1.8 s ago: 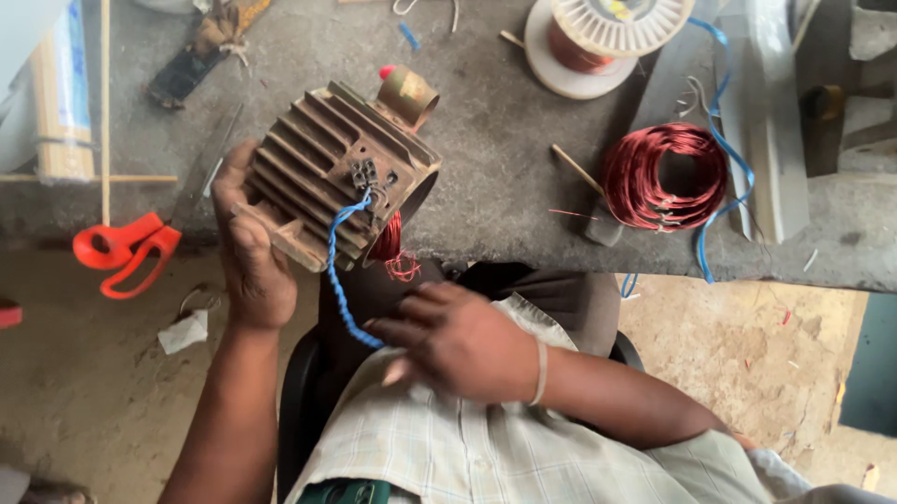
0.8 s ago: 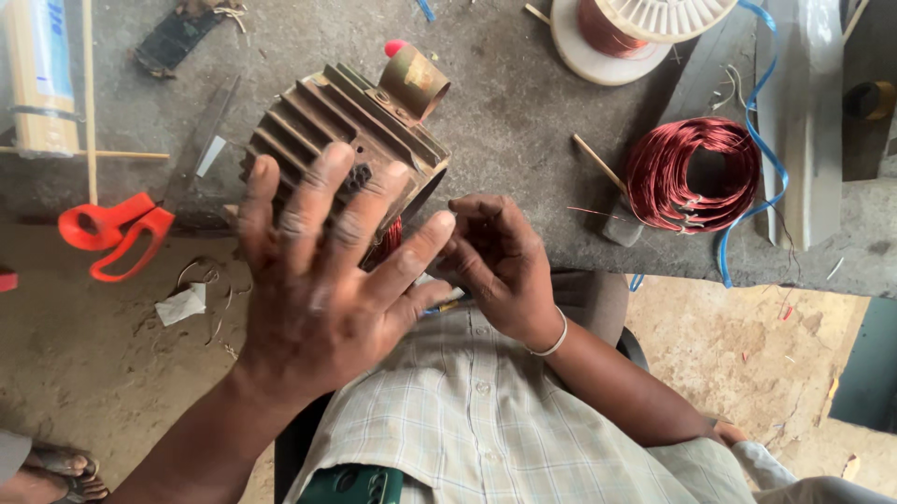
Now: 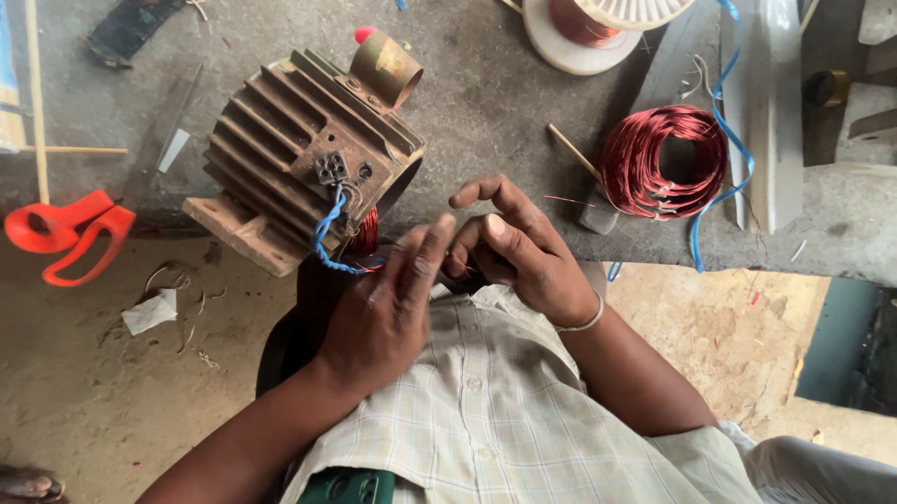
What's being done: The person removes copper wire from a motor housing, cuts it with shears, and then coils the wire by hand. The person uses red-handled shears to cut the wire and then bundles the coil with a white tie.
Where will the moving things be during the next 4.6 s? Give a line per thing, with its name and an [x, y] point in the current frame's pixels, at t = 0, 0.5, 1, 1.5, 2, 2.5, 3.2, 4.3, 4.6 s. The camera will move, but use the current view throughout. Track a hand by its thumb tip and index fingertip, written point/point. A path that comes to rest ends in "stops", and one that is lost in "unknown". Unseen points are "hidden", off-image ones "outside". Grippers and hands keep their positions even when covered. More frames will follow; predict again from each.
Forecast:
left hand: [420, 276]/[434, 222] [405, 265]/[427, 228] [404, 320]/[397, 285] [118, 196]/[118, 187] [274, 288]/[244, 287] [398, 257]/[412, 248] [397, 260]/[414, 244] [395, 259]/[412, 240] [397, 263]/[420, 246]
right hand: [496, 218]/[461, 200] [840, 292]/[842, 256] [519, 306]/[519, 267] [449, 262]/[440, 241] [480, 247]/[473, 229] [434, 227]/[426, 211] [426, 257]/[426, 243] [435, 289]/[420, 251] [413, 238]/[424, 221]

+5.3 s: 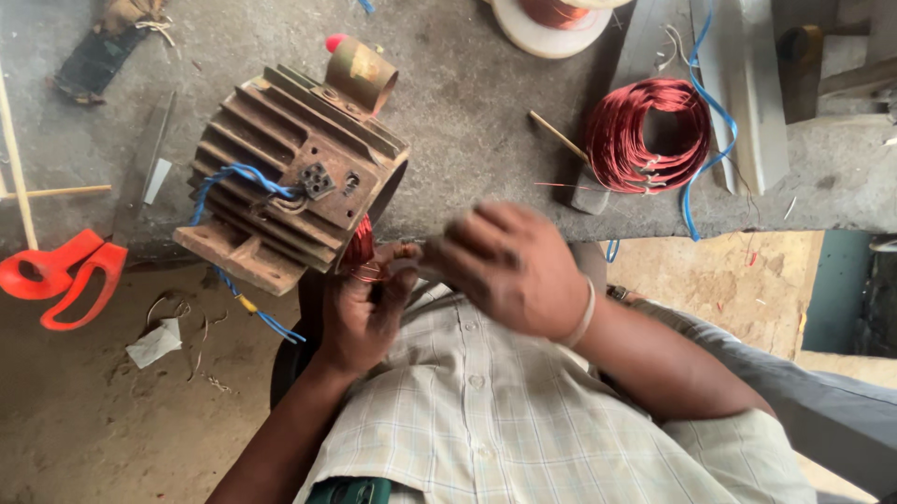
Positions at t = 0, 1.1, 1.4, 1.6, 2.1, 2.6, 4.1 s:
left hand: [401, 276]/[407, 256] [381, 280]/[386, 276] [370, 281]/[372, 273] [364, 277]/[369, 271] [350, 284]/[354, 281] [360, 284]/[363, 276] [364, 266]/[374, 263]
right hand: [437, 277]/[439, 251] [392, 263]/[390, 239] [380, 269]/[374, 251] [384, 273]/[378, 260] [380, 278]/[367, 265] [386, 275]/[368, 260] [382, 276]/[371, 253]

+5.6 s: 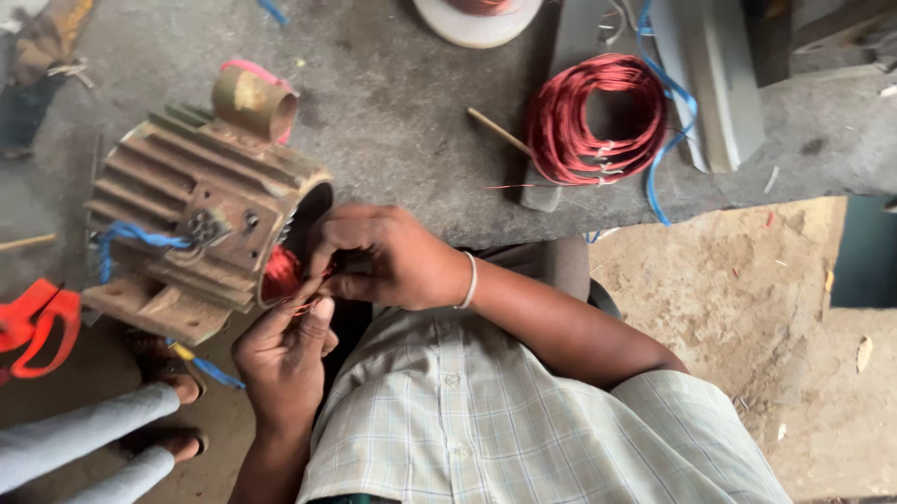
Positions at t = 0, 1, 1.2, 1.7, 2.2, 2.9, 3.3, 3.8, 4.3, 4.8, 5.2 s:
finned metal motor housing: [207, 213] [207, 213] [207, 213] [207, 213] [207, 213] [207, 213] [207, 213] [207, 213] [207, 213] [224, 174] [256, 109]
left hand: [328, 305]/[321, 283] [345, 330]/[341, 313] [326, 331]/[305, 326] [297, 300]/[262, 306] [314, 315]/[278, 319] [309, 308]/[271, 311] [303, 305]/[269, 306] [310, 288]/[262, 311] [280, 305]/[227, 303] [261, 274]/[102, 167] [294, 204]/[170, 90]
right hand: [336, 289]/[321, 267] [329, 265]/[312, 243] [336, 296]/[324, 261] [319, 314]/[317, 299] [324, 311]/[322, 297] [323, 310]/[323, 296] [317, 316]/[314, 298] [329, 278]/[318, 248] [312, 282]/[307, 257] [423, 295]/[420, 261] [453, 296]/[451, 273]

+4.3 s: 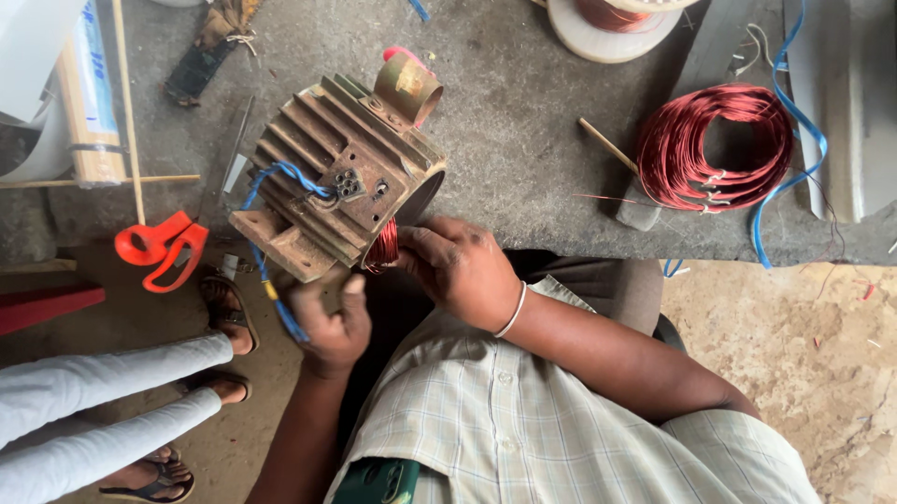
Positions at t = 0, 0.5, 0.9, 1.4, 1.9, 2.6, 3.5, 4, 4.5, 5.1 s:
finned metal motor housing: [343, 175] [361, 146] [394, 94] [353, 172] stops
bundle of red copper wire coils: [713, 147] [713, 147] [713, 147] [713, 147] [713, 147] [849, 98] [614, 187] [591, 202] [595, 200] [632, 170]
short wooden stick: [607, 144] [607, 144] [607, 144] [607, 144] [607, 144] [607, 144] [647, 93] [672, 65] stops
left hand: [363, 276]/[320, 264] [368, 240]/[271, 123] [411, 182]/[336, 66] [388, 267]/[300, 220] [383, 305]/[285, 283] [487, 345]/[479, 345] [595, 272]/[610, 215] [594, 262]/[603, 228] [586, 247]/[590, 234] [564, 169]/[580, 199]
right hand: [397, 260]/[397, 236] [498, 293]/[503, 260] [526, 300]/[530, 277] [801, 235]/[818, 220] [595, 221]/[694, 146] outside [666, 113]/[656, 80] [672, 251]/[682, 242] [684, 264]/[684, 264] [811, 357]/[815, 330]

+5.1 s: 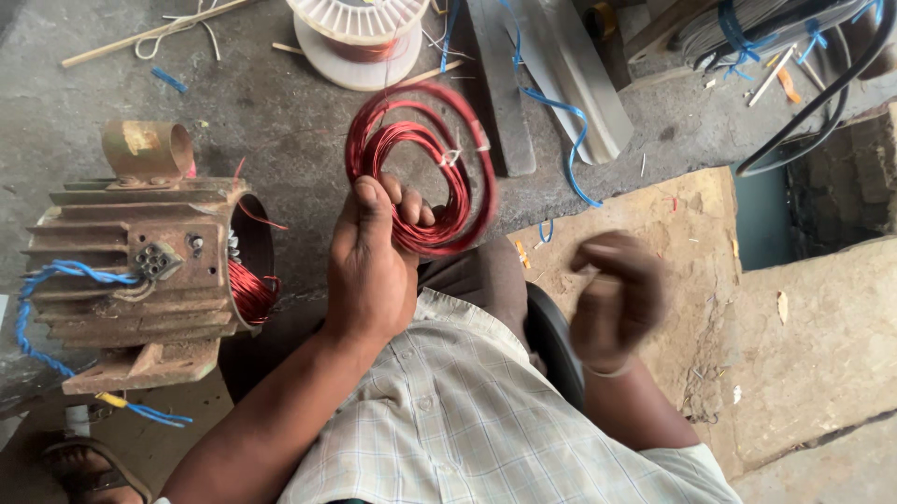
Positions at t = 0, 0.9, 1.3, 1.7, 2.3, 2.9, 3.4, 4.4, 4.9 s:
bundle of red copper wire coils: [419, 169] [434, 193] [430, 186] [426, 189] [432, 184] [425, 182] [427, 180] [427, 169] [436, 198]
left hand: [369, 187]/[396, 208] [423, 186]/[415, 158] [423, 199]/[417, 189] [369, 231]/[396, 207] [406, 265]/[414, 257] [367, 250]/[385, 213] [376, 266]/[404, 266] [458, 238]/[432, 197] [449, 256]/[447, 223]
right hand: [605, 268]/[599, 247] [454, 281]/[452, 258] [435, 280]/[433, 239] [446, 237]/[440, 199] [483, 207]/[439, 193] [388, 276]/[391, 238] [381, 271]/[383, 240] [485, 267]/[479, 214] [465, 227]/[443, 210]

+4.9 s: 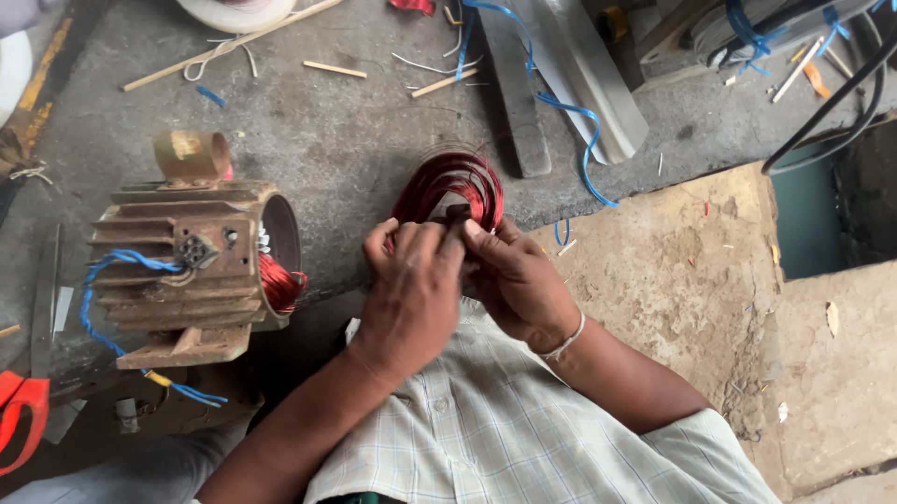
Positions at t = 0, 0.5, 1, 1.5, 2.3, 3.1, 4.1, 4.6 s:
bundle of red copper wire coils: [448, 199] [464, 154] [450, 176] [450, 178] [441, 180] [446, 188] [445, 199] [450, 201]
left hand: [463, 255]/[461, 224] [453, 314]/[466, 284] [462, 217]/[462, 197] [479, 208]/[476, 201] [390, 228]/[407, 215] [404, 248]/[429, 249] [385, 277]/[415, 305] [412, 281]/[440, 294]
right hand: [477, 227]/[457, 211] [450, 217]/[439, 180] [455, 256]/[458, 224] [470, 253]/[477, 232] [427, 279]/[436, 226] [405, 270]/[413, 236] [428, 275]/[423, 259] [426, 292]/[432, 275]

